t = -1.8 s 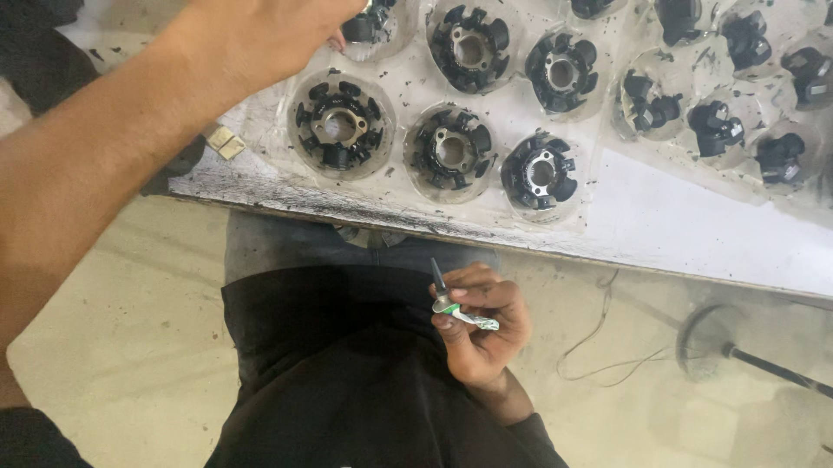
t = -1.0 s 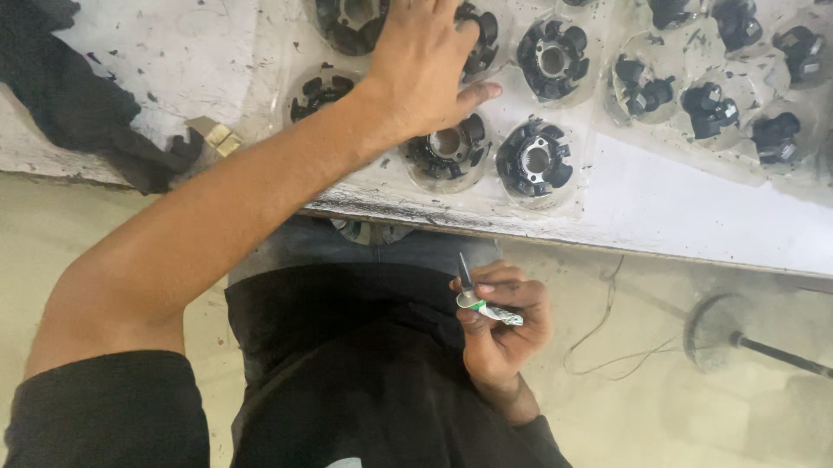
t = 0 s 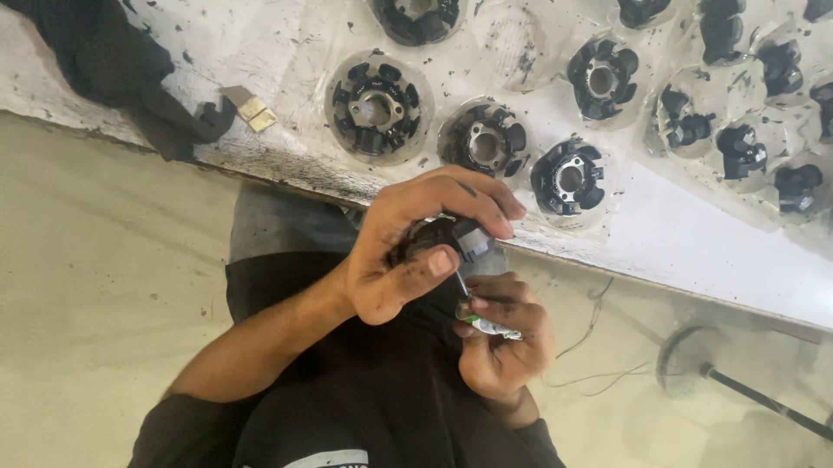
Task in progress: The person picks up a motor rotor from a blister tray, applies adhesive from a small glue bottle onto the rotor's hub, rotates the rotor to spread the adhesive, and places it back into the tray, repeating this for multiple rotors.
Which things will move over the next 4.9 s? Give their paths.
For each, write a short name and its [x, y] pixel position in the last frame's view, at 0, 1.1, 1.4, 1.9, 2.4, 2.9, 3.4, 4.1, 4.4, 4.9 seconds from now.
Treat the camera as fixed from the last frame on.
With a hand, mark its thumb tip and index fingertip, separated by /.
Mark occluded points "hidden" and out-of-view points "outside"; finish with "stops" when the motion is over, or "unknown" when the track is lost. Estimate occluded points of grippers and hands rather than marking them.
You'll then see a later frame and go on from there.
small green and white glue tube with nozzle: [476, 320] [473, 318] [476, 318] [487, 319] [488, 324] [524, 314] [544, 303] [581, 320] [522, 320] [473, 327]
black motor rotor with metal hub: [449, 242] [446, 242] [436, 225] [441, 235] [447, 241] [474, 104] [493, 78] [515, 47] stops
black motor rotor with metal hub: [484, 144] [484, 144] [484, 144] [484, 144] [484, 144] [484, 144] [484, 144] [487, 237] [398, 219] [432, 224]
left hand: [444, 260]/[487, 234] [450, 239]/[485, 232] [411, 196]/[453, 180] [406, 182]/[467, 185] [415, 187]/[476, 195] [440, 51]/[479, 69] [538, 59]/[545, 48] [466, 302]/[463, 246] [358, 260]/[394, 153] [414, 229]/[454, 208]
right hand: [467, 306]/[486, 307] [460, 304]/[477, 306] [464, 306]/[486, 306] [475, 304]/[499, 307] [476, 311]/[497, 316] [505, 310]/[532, 304] [540, 309]/[543, 287] [574, 321]/[576, 304] [517, 321]/[525, 309] [459, 313]/[468, 309]

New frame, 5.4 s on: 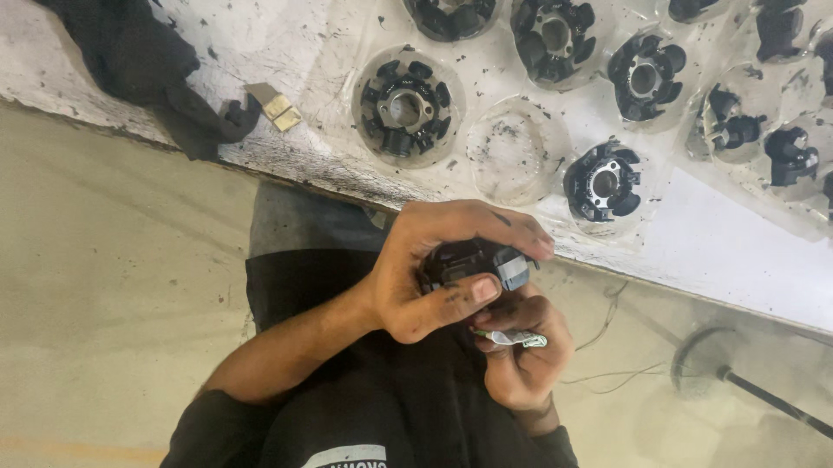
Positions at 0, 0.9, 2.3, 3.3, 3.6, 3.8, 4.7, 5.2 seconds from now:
small green and white glue tube with nozzle: [505, 337] [506, 340] [532, 336] [623, 360] [663, 368] [660, 357] [531, 364] [539, 361]
black motor rotor with metal hub: [474, 268] [479, 246] [476, 235] [519, 152] stops
black motor rotor with metal hub: [603, 183] [603, 183] [603, 183] [603, 183] [607, 218] [600, 276] [514, 302] [515, 284]
left hand: [484, 280]/[518, 254] [455, 216]/[501, 205] [420, 170]/[498, 182] [574, 225]/[567, 198] [618, 263]/[608, 210] [583, 319]/[570, 273] [511, 342]/[563, 279] [523, 323]/[558, 272]
right hand: [489, 320]/[490, 322] [492, 321]/[502, 326] [525, 337]/[530, 329] [637, 373]/[629, 349] [670, 386]/[663, 357] [653, 368]/[665, 343] [516, 346]/[511, 344] [519, 340]/[510, 345]

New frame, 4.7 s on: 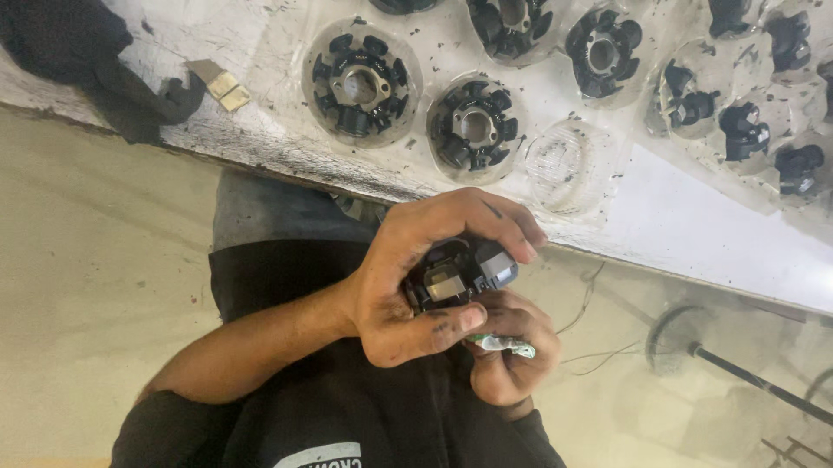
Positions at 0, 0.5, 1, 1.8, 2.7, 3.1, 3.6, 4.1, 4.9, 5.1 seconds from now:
small green and white glue tube with nozzle: [495, 342] [501, 339] [499, 339] [523, 344] [513, 334] [558, 338] [555, 349] [552, 236] [545, 303] [561, 312]
black motor rotor with metal hub: [459, 273] [463, 256] [462, 249] [455, 241] [460, 241] [513, 156] [584, 166] stops
black motor rotor with metal hub: [603, 53] [603, 53] [603, 53] [603, 53] [603, 53] [603, 53] [603, 53] [603, 53] [609, 77] [605, 146]
left hand: [462, 315]/[512, 251] [474, 296]/[509, 244] [470, 284]/[505, 232] [416, 200]/[470, 183] [425, 190]/[481, 192] [503, 98]/[536, 103] [594, 145]/[612, 137] [610, 73]/[609, 62] [624, 113]/[618, 57] [594, 187]/[579, 138]
right hand: [480, 325]/[475, 324] [481, 319]/[473, 324] [483, 320]/[473, 324] [501, 339]/[501, 328] [498, 313]/[489, 317] [557, 343]/[549, 331] [547, 349]/[539, 339] [545, 232]/[538, 217] [532, 305]/[546, 284] [551, 322]/[564, 299]

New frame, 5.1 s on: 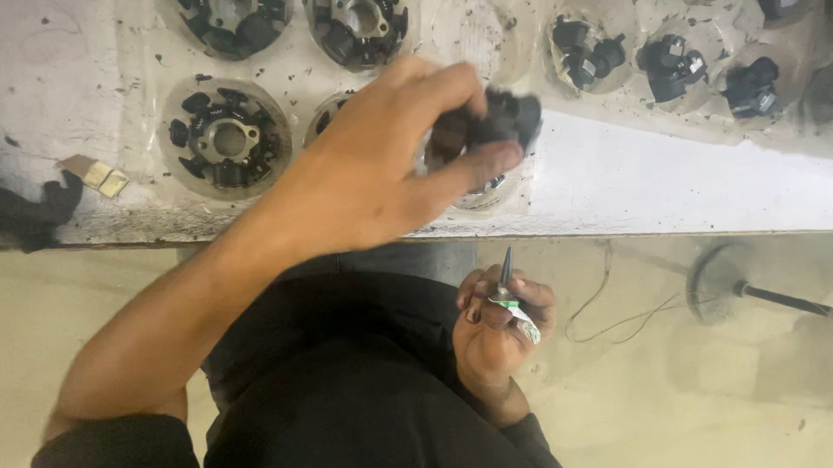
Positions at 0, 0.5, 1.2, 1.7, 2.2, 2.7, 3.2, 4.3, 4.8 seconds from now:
small green and white glue tube with nozzle: [510, 306] [446, 318] [450, 320] [446, 332] [435, 333] [453, 346] [459, 351] [528, 336] [523, 309]
black motor rotor with metal hub: [488, 127] [336, 214] [366, 246] [367, 249] [340, 233] [353, 290] [367, 284] [441, 20] [480, 19]
left hand: [485, 175]/[462, 125] [285, 221]/[336, 151] [304, 205]/[372, 190] [307, 202]/[378, 191] [356, 254]/[376, 195] [374, 316]/[389, 257] [385, 309]/[403, 257] outside outside
right hand: [501, 319]/[512, 290] [433, 313]/[431, 299] [437, 301]/[421, 309] [432, 306]/[416, 320] [420, 333]/[419, 320] [429, 339]/[425, 342] [437, 336]/[432, 341] [523, 339]/[517, 323] [518, 309]/[507, 295]

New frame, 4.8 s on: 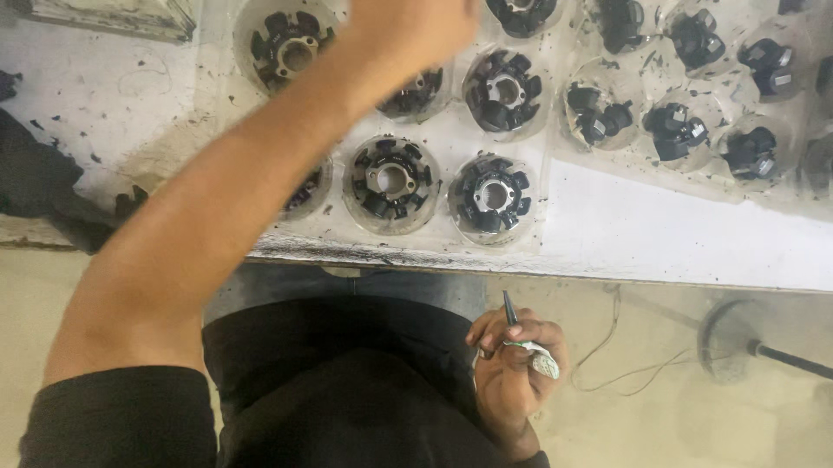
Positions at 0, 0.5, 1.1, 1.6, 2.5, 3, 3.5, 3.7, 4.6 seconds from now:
small green and white glue tube with nozzle: [528, 348] [483, 324] [451, 336] [425, 353] [435, 354] [430, 361] [450, 352] stops
black motor rotor with metal hub: hidden hidden [313, 238] [323, 272] [340, 281] [339, 271] [365, 268] [370, 269] [379, 273]
right hand: [524, 348]/[514, 335] [472, 326]/[473, 307] [442, 339]/[456, 309] [414, 346]/[408, 336] [423, 352]/[402, 349] [410, 345]/[399, 354] [437, 344]/[438, 333] [435, 331]/[433, 333] [428, 333]/[423, 349]

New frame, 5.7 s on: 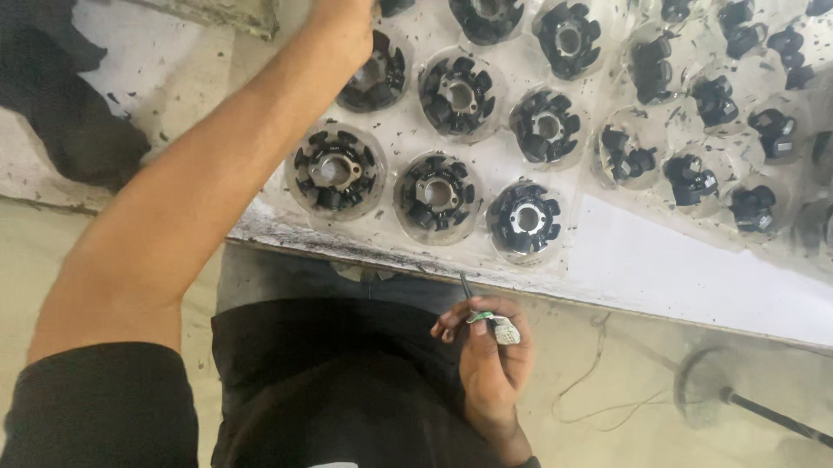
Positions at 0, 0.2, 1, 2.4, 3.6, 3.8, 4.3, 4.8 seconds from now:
small green and white glue tube with nozzle: [489, 321] [482, 318] [504, 309] [465, 343] [476, 357] [485, 342] [488, 354] [487, 343]
black motor rotor with metal hub: hidden hidden hidden [391, 279] [401, 268] [402, 259] [416, 264] [416, 263]
right hand: [482, 324]/[477, 305] [477, 320]/[468, 307] [498, 311]/[491, 300] [446, 337]/[433, 341] [456, 346]/[446, 352] [468, 337]/[461, 341] stops

